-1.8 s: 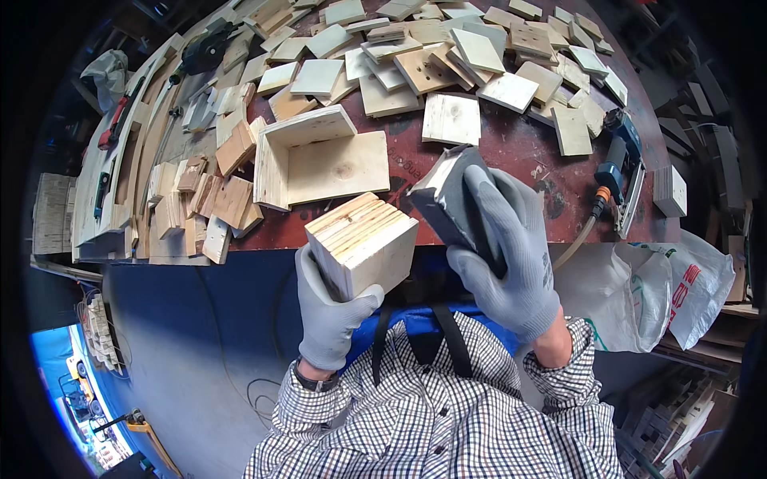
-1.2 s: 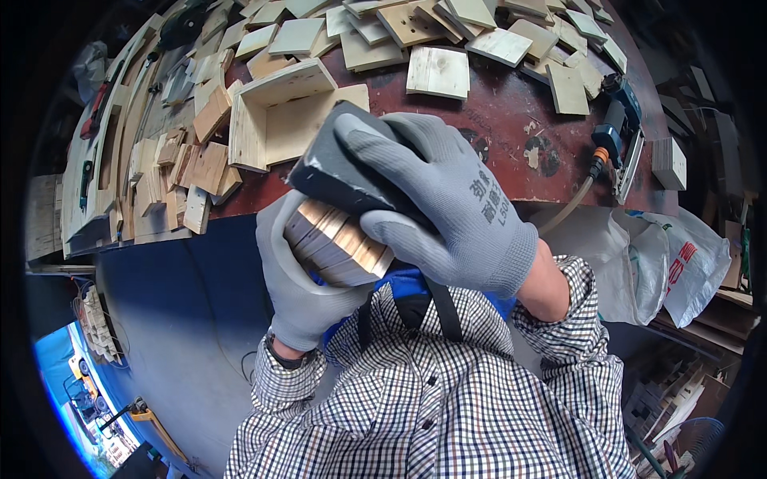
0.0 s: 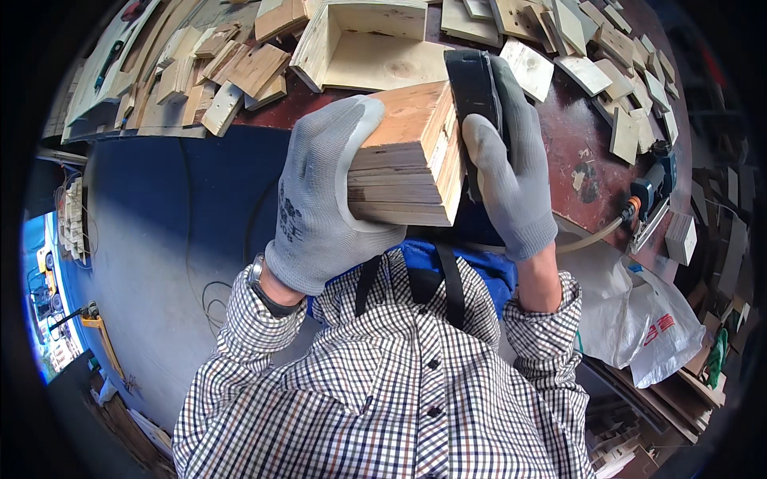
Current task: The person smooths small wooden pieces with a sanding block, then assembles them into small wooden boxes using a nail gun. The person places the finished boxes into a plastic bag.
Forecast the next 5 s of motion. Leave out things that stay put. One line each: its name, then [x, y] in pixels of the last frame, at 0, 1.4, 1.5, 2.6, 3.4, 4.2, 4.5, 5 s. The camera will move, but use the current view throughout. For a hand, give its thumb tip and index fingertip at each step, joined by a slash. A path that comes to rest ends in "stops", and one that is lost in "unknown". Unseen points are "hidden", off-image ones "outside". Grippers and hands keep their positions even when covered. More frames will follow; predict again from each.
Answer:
layered plywood block: [405, 156] [416, 160] [419, 157] [350, 146] [315, 172] [411, 144] [403, 178] [376, 235]
black sanding block: [475, 110] [493, 130] [497, 135] [444, 104] [433, 121] [475, 171] [461, 145] [474, 124]
left hand: [404, 216]/[380, 107] [385, 177]/[396, 148] [388, 182]/[400, 155] [317, 162]/[365, 130] [298, 183]/[353, 148] [391, 237]/[355, 86] [357, 242]/[343, 187] [355, 269]/[365, 162]
right hand: [470, 134]/[495, 76] [489, 177]/[528, 105] [478, 189]/[520, 111] [426, 170]/[457, 75] [423, 191]/[473, 87] [426, 216]/[491, 153] [415, 210]/[483, 142] [514, 119]/[482, 81]

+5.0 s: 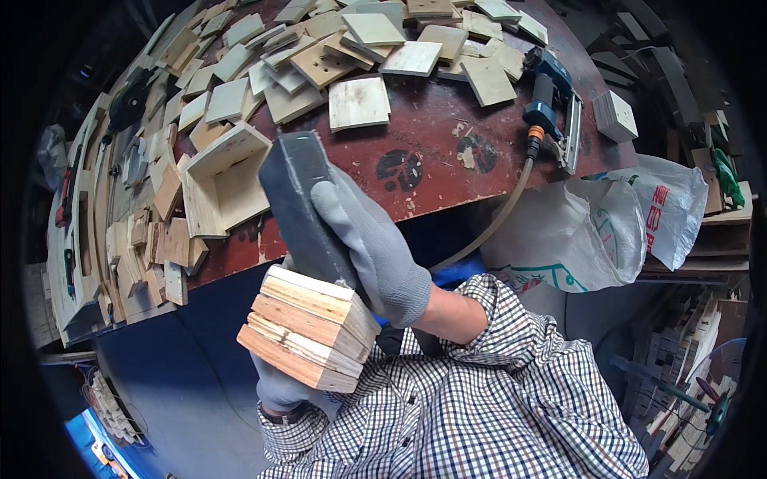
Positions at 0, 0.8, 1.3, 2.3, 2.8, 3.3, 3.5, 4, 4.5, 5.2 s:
layered plywood block: [308, 328] [257, 317] [255, 311] [262, 288] [259, 284] [253, 292] [275, 306] [283, 305] [281, 304] [286, 317]
black sanding block: [306, 213] [238, 244] [248, 234] [293, 254] [305, 273] [297, 292] [331, 199] [307, 216] [301, 234] [319, 216]
left hand: [302, 362]/[275, 278] [286, 307]/[244, 280] [299, 296]/[233, 281] [215, 310]/[233, 248] [208, 305]/[232, 248] [248, 336]/[224, 256] [295, 369]/[226, 282] [326, 357]/[214, 281] [320, 344]/[314, 348] [318, 340]/[335, 351]
right hand: [317, 196]/[302, 165] [274, 294]/[217, 243] [260, 289]/[231, 224] [314, 302]/[282, 232] [330, 317]/[288, 263] [335, 345]/[286, 261] [339, 230]/[332, 162] [323, 257]/[307, 184] [321, 274]/[303, 187] [336, 256]/[307, 188]

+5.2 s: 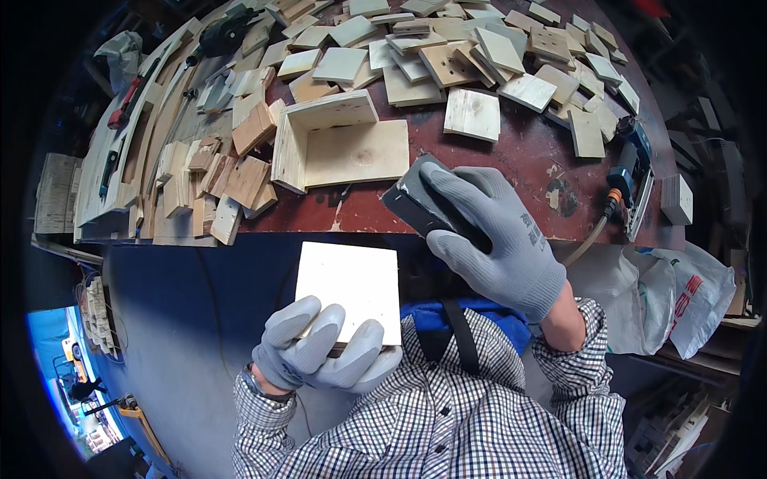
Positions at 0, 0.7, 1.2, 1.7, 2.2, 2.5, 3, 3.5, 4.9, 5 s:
layered plywood block: [349, 293] [342, 296] [336, 275] [375, 311] [347, 289] [346, 287] [326, 291] [339, 293] [314, 291] [307, 280]
black sanding block: [431, 206] [384, 247] [425, 266] [362, 242] [382, 217] [422, 197] [428, 203] [419, 238] [376, 249] [400, 313]
left hand: [369, 327]/[396, 341] [362, 313]/[395, 332] [353, 318]/[383, 332] [350, 328]/[377, 326] [359, 322]/[395, 343] [366, 324]/[395, 335] [362, 324]/[387, 337] [375, 326]/[398, 343] [346, 347]/[231, 271] [336, 341]/[235, 263]
right hand: [434, 248]/[428, 176] [402, 304]/[377, 221] [439, 320]/[420, 247] [385, 303]/[347, 227] [397, 270]/[372, 192] [427, 234]/[423, 174] [431, 255]/[431, 171] [431, 303]/[423, 216] [391, 316]/[379, 217] [423, 370]/[397, 295]

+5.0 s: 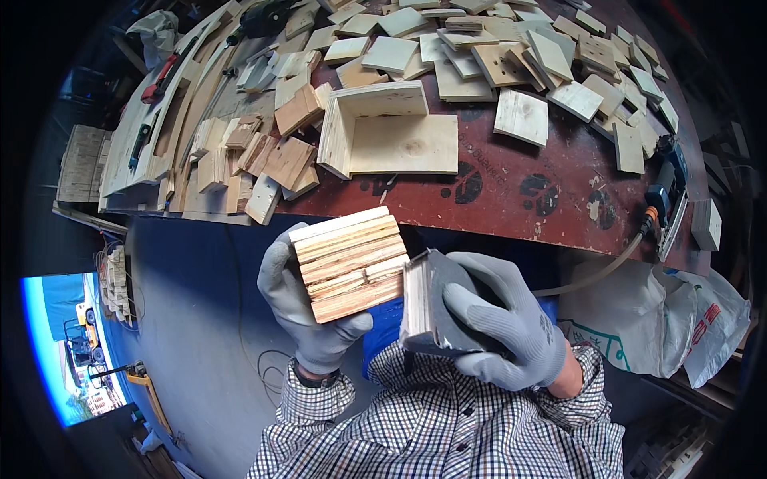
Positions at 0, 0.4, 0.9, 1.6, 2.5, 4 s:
layered plywood block: [352, 263] [371, 265] [373, 253] [369, 264] [380, 250] [422, 225]
black sanding block: [446, 307] [439, 215] [428, 199] [405, 192] [410, 168] [513, 241]
left hand: [376, 329]/[276, 240] [310, 278]/[343, 214] [308, 253]/[362, 220] [439, 289]/[422, 239] [368, 263]/[337, 226] [354, 225]/[415, 191]
right hand: [460, 366]/[447, 287] [437, 283]/[460, 180] [443, 253]/[449, 165] [421, 245]/[428, 153] [427, 223]/[406, 150] [519, 263]/[531, 194]

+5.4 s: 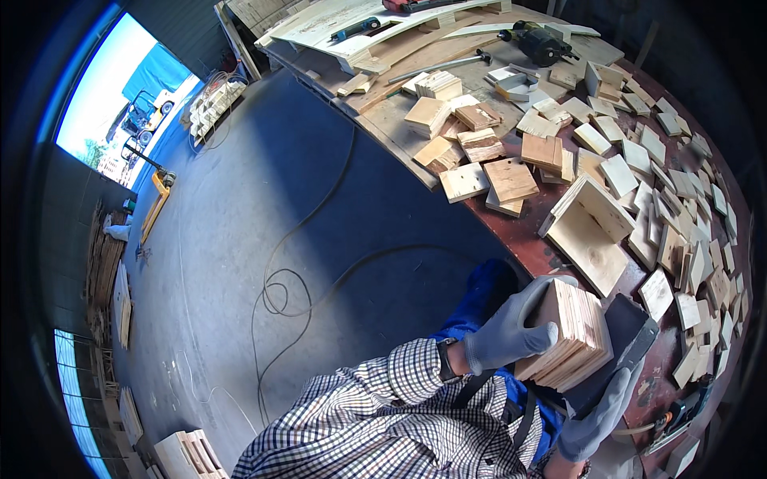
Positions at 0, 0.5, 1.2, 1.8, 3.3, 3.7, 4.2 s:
layered plywood block: [566, 335] [558, 351] [566, 350] [565, 352] [552, 333] [568, 345] [554, 346]
black sanding block: [617, 347] [614, 339] [620, 329] [619, 330] [602, 337] [611, 356] [627, 356]
left hand: [552, 335]/[568, 277] [542, 295]/[567, 297] [580, 343]/[586, 299] [578, 348]/[581, 296] [563, 336]/[563, 283] [572, 358]/[574, 289] [536, 313]/[572, 277]
right hand: [585, 394]/[625, 369] [615, 360]/[637, 325] [620, 348]/[640, 316] [614, 356]/[639, 322] [583, 364]/[627, 320] [594, 377]/[633, 338] [616, 367]/[649, 336]

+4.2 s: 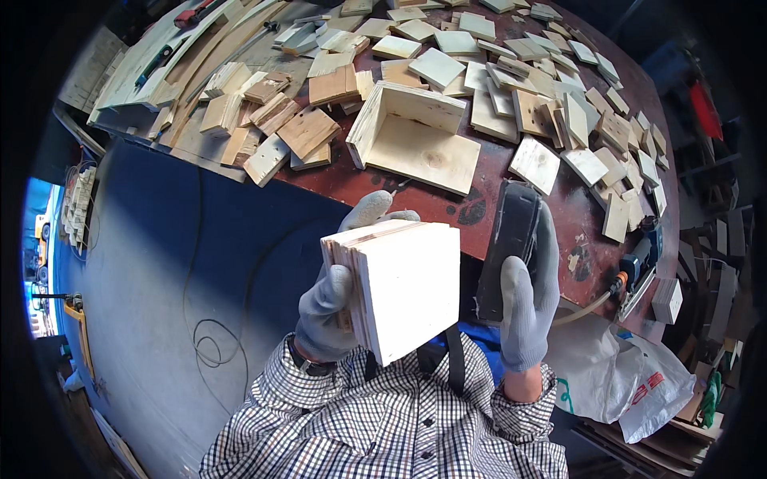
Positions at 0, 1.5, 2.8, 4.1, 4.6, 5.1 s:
layered plywood block: [393, 285] [368, 283] [361, 275] [391, 272] [401, 278] [422, 296]
black sanding block: [509, 249] [460, 280] [519, 207] stops
left hand: [330, 267]/[386, 197] [318, 300]/[349, 197] [318, 238]/[384, 223] [391, 276]/[378, 213] [400, 302]/[378, 210] [446, 336]/[391, 322]
right hand: [504, 266]/[536, 211] [466, 293]/[478, 232] [402, 351]/[439, 193] [404, 331]/[442, 237] [416, 332]/[445, 236] [485, 333]/[443, 242]

